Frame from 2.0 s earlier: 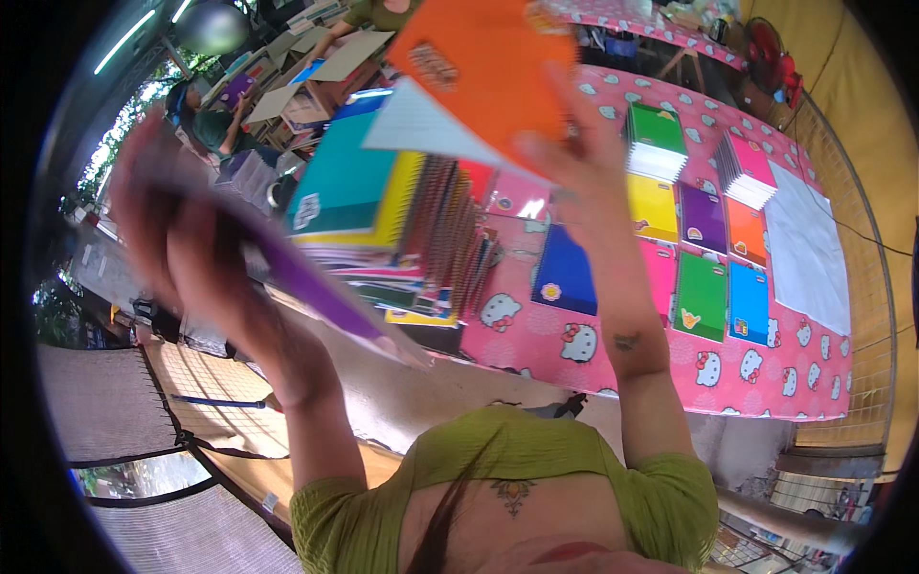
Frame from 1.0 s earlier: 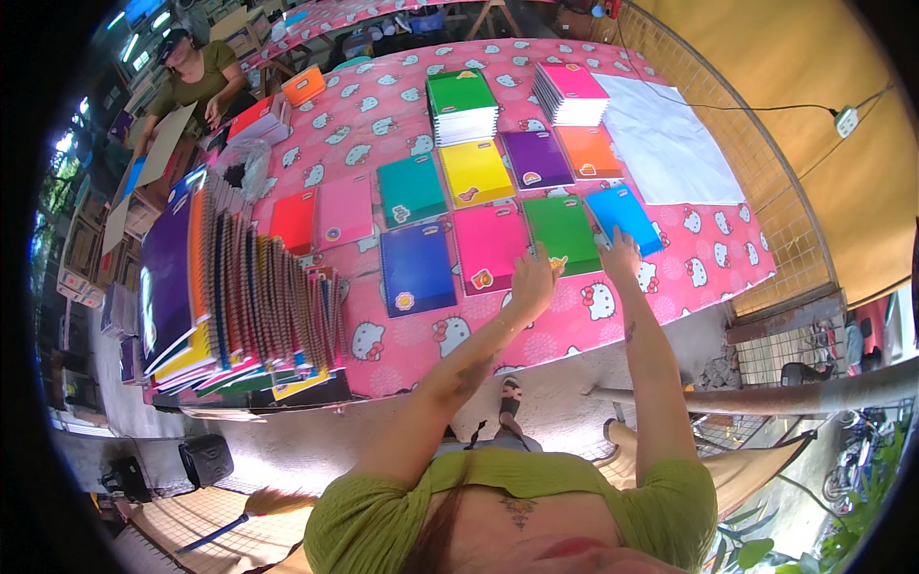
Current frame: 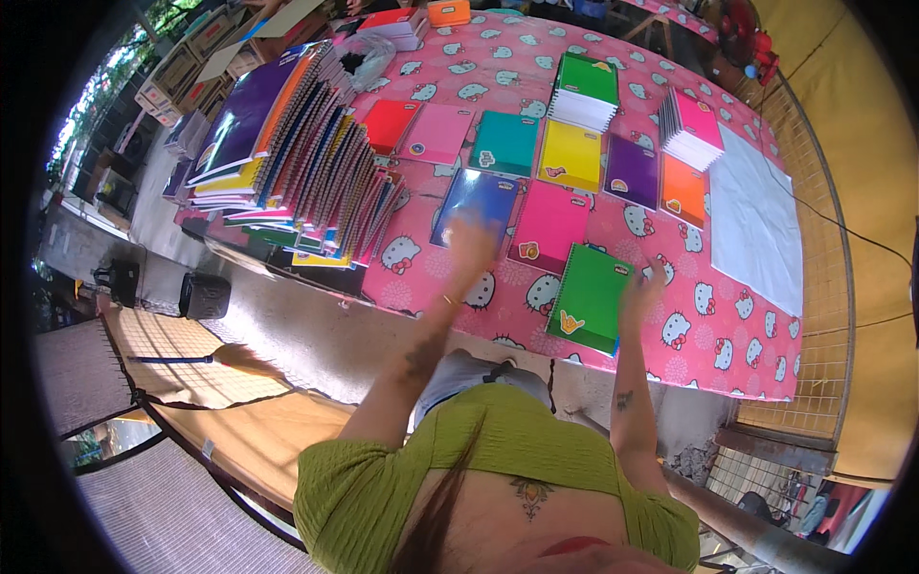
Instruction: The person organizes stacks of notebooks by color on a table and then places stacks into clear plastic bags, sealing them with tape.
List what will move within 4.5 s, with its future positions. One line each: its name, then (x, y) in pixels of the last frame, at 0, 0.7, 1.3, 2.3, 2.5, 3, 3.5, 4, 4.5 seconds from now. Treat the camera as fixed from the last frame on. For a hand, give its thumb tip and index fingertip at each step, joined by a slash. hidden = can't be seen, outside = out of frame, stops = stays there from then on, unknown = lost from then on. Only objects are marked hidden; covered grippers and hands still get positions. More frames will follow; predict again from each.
dark blue spiral notebook: (477, 210) (444, 184) (577, 275) (573, 255) stops
hot pink spiral notebook: (550, 225) (551, 223) (616, 303) (614, 310) hidden hidden hidden hidden hidden
teal spiral notebook: (505, 143) (505, 143) (505, 143) (595, 219) (608, 311) (638, 308) stops
light pink spiral notebook: (438, 133) (438, 133) (438, 133) (433, 134) (484, 171) (605, 286) stops
red spiral notebook: (386, 125) (386, 125) (386, 125) (386, 125) (386, 125) (386, 125) (421, 129) (443, 151) (564, 170)
yellow spiral notebook: (570, 155) (570, 155) (570, 155) (570, 155) (570, 155) (570, 155) (579, 159) (585, 157) (727, 263)
left hand: (502, 233)/(483, 212) (390, 187)/(399, 159) (550, 264)/(543, 258) (441, 138)/(420, 128) (467, 162)/(447, 150) (581, 271)/(572, 250) (457, 142)/(439, 138) (428, 137)/(412, 125) (533, 147)/(531, 135)
right hand: (627, 278)/(634, 263) (525, 237)/(513, 219) (644, 285)/(652, 287) (620, 221)/(629, 210) (624, 319)/(648, 310) (688, 254)/(694, 249) (543, 169)/(561, 154) (609, 179)/(617, 162) (730, 292)/(736, 281)

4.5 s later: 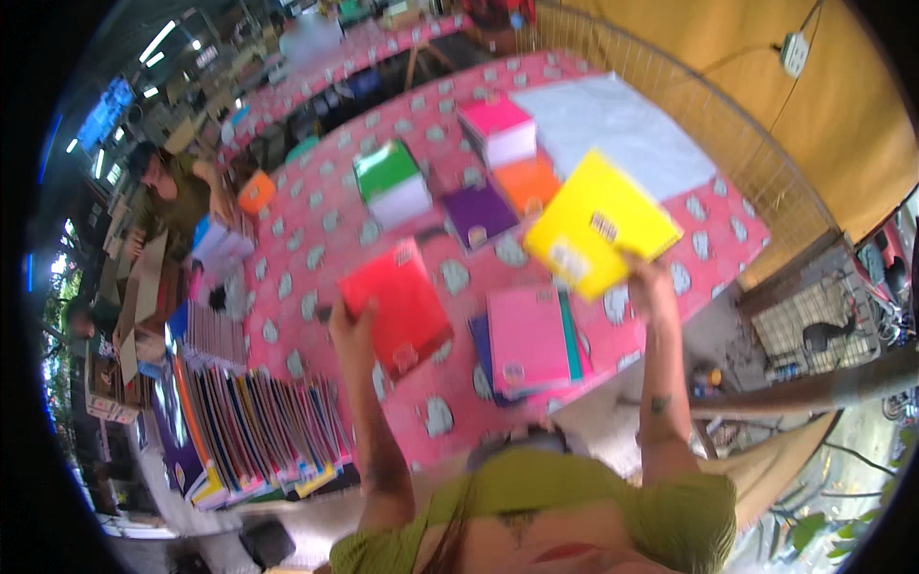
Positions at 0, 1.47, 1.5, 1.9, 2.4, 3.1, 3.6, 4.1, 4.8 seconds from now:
red spiral notebook: (396, 307) (512, 336) (512, 336) (512, 336) (512, 336) hidden hidden hidden hidden
yellow spiral notebook: (602, 225) (569, 333) (569, 333) (569, 333) hidden hidden hidden hidden hidden
purple spiral notebook: (480, 214) (481, 211) (487, 208) (442, 200) (375, 273) (515, 366) (386, 522) (321, 536) hidden
orange spiral notebook: (528, 184) (550, 190) (559, 192) (593, 197) (544, 325) (554, 401) hidden hidden hidden
stack of multicolored spiral notebooks: hidden hidden hidden hidden hidden (526, 363) (402, 516) (340, 534) (225, 472)
left hand: (370, 295)/(363, 284) (483, 234)/(457, 226) (478, 235)/(453, 228) (408, 201)/(400, 177) (373, 307)/(370, 286) (492, 385)/(466, 351) (418, 553)/(384, 530) (346, 562)/(318, 548) (237, 494)/(223, 474)
right hand: (623, 249)/(623, 232) (539, 220)/(544, 207) (541, 222)/(545, 210) (652, 201)/(646, 189) (587, 294)/(580, 293) (542, 339)/(536, 325) (397, 484)/(398, 483) (330, 507)/(338, 509) (233, 484)/(221, 447)

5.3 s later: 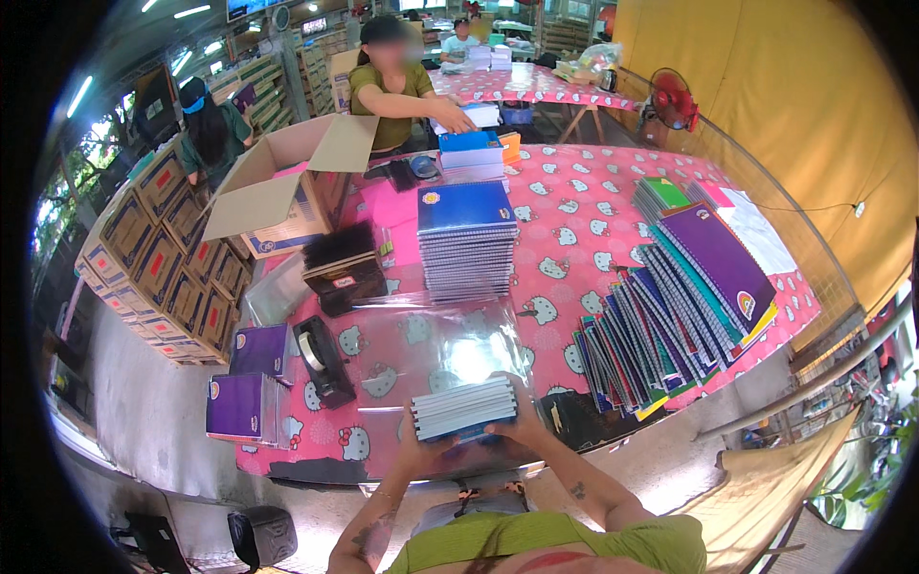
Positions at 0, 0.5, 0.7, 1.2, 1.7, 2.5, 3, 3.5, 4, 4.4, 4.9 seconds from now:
light blue spiral notebook: hidden hidden hidden hidden hidden (421, 385) (468, 376) (471, 370) (475, 387) (471, 379) (467, 379)
stack of multicolored spiral notebooks: (464, 412) (468, 410) (468, 413) (472, 408) (469, 409) (422, 389) (468, 379) (471, 375) (476, 390) (473, 383) (468, 382)
left hand: (456, 438)/(423, 397) (463, 437)/(434, 401) (465, 439)/(434, 401) (486, 425)/(441, 353) (488, 435)/(465, 377) (395, 383)/(395, 380) (444, 367)/(441, 370) (427, 373)/(407, 373) (488, 495)/(475, 466) (419, 398)/(412, 393) (415, 401)/(416, 404)
right hand: (480, 429)/(496, 373) (482, 435)/(495, 381) (482, 436)/(495, 383) (481, 431)/(495, 380) (479, 432)/(489, 382) (509, 421)/(516, 368) (518, 411)/(520, 358) (511, 373)/(513, 375) (459, 312)/(469, 309) (527, 366)/(524, 371) (520, 388)/(518, 387)

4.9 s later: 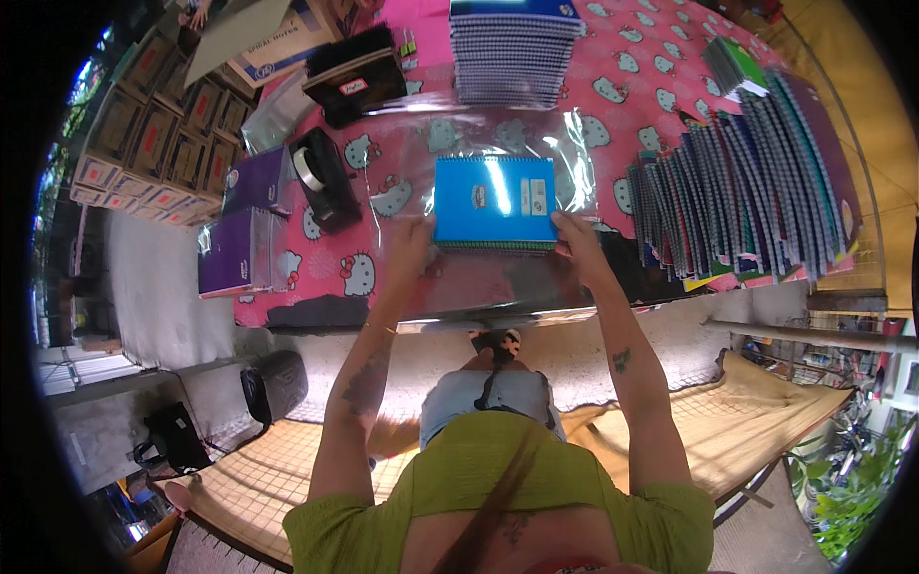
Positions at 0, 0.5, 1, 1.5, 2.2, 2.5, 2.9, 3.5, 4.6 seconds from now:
clear plastic wrapping sheet: (488, 211) (486, 217) (481, 225) (484, 207) (496, 189) (503, 193) (493, 196) (483, 204) (482, 205)
left hand: (432, 223)/(432, 227) (429, 291)/(430, 286) (443, 298)/(436, 279) (378, 208)/(385, 212) (510, 137)/(508, 133) (497, 134)/(505, 120) (502, 163)/(503, 150) (501, 220)/(503, 202) (320, 202)/(317, 203)
right hand: (556, 218)/(552, 218) (537, 292)/(540, 280) (540, 294)/(544, 288) (489, 273)/(494, 238) (470, 268)/(476, 233) (474, 270)/(479, 234) (474, 266)/(478, 229) (500, 247)/(504, 216) (511, 250)/(513, 209)

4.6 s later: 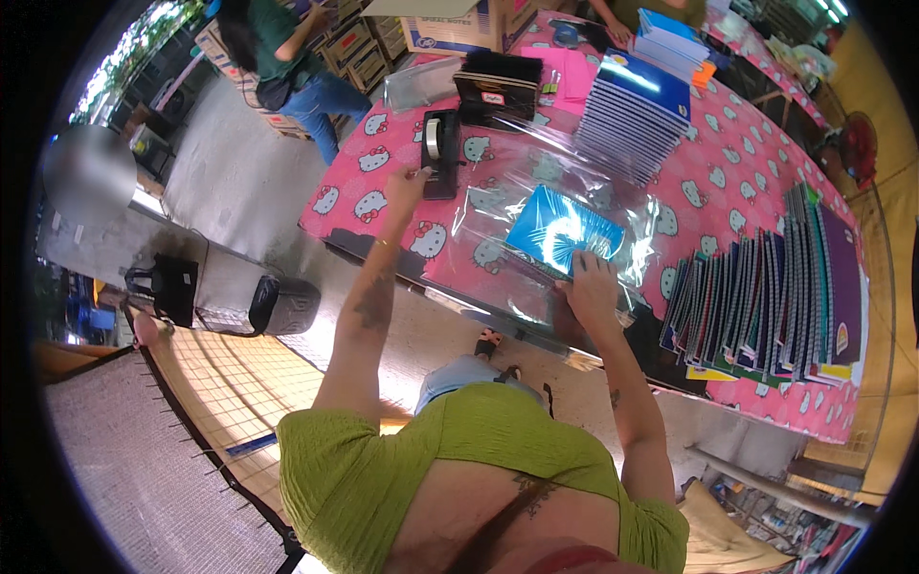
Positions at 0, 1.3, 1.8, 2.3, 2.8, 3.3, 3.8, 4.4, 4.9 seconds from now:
stack of multicolored spiral notebooks: (564, 237) (561, 236) (564, 211) stops
clear plastic wrapping sheet: (557, 237) (560, 238) (571, 205) (563, 196) (565, 200) (554, 184) (574, 187) stops
piece of clear tape: (427, 172) (551, 245) hidden hidden hidden hidden hidden hidden hidden
piece of clear tape: hidden hidden hidden (430, 177) (422, 184) (541, 115) hidden hidden hidden
left hand: (430, 169)/(426, 168) (558, 260)/(538, 244) (516, 205)/(526, 190) (430, 175)/(429, 177) (423, 191)/(419, 189) (537, 144)/(550, 132) (561, 152)/(566, 144) (589, 184)/(595, 138) (577, 146)/(568, 143)
right hand: (562, 284)/(579, 252) (561, 263)/(575, 243) (641, 189)/(619, 204) (581, 199)/(591, 169) (552, 211)/(568, 174) (528, 180)/(549, 163) (604, 222)/(633, 189) (603, 186)/(603, 178) (602, 142)/(591, 140)

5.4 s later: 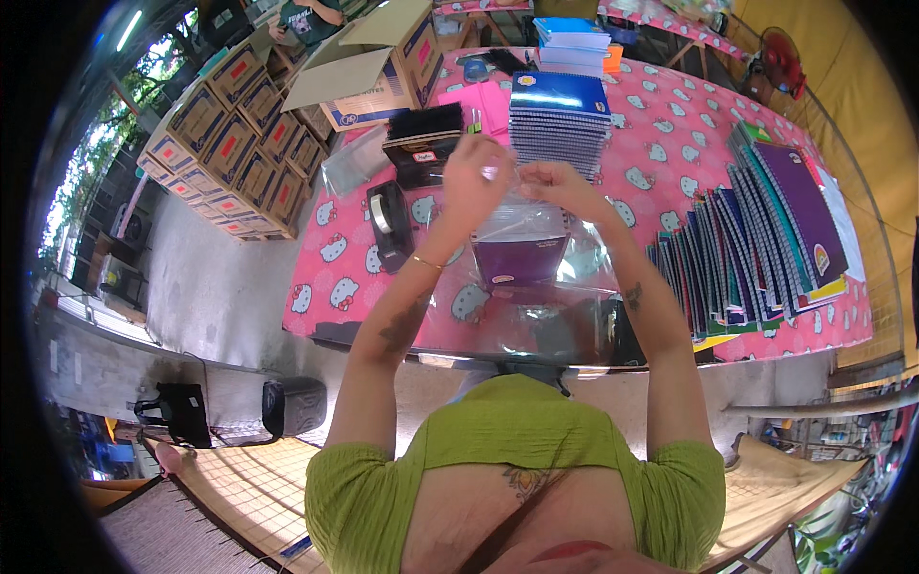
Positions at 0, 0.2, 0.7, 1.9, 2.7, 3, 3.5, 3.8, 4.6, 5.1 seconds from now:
purple spiral notebook: (520, 263) (520, 263) (521, 267) (521, 262) (520, 262) (516, 261) (526, 255) (547, 244) (525, 281) (504, 287)
stack of multicolored spiral notebooks: (520, 245) (520, 245) (520, 251) (518, 242) (519, 243) (514, 244) (523, 237) (545, 231) (530, 261) (514, 266)
clear plastic wrapping sheet: (520, 227) (519, 230) (519, 241) (516, 231) (518, 233) (516, 237) (529, 229) (544, 225) (530, 241) (497, 254)
piece of clear tape: hidden hidden hidden (381, 223) (478, 204) (521, 208) hidden hidden hidden hidden
left hand: (509, 165)/(503, 154) (492, 203)/(501, 180) (504, 248)/(505, 223) (395, 217)/(391, 215) (475, 215)/(469, 208) (514, 219)/(515, 224) (536, 253)/(526, 201) (523, 252)/(504, 205) (464, 198)/(466, 179) (390, 245)/(391, 245)
right hand: (524, 190)/(514, 179) (528, 208)/(515, 186) (536, 240)/(533, 224) (539, 211)/(535, 196) (537, 212)/(532, 200) (532, 214)/(532, 189) (532, 245)/(540, 218) (545, 265)/(516, 254) (592, 204)/(582, 201) (488, 248)/(490, 218)

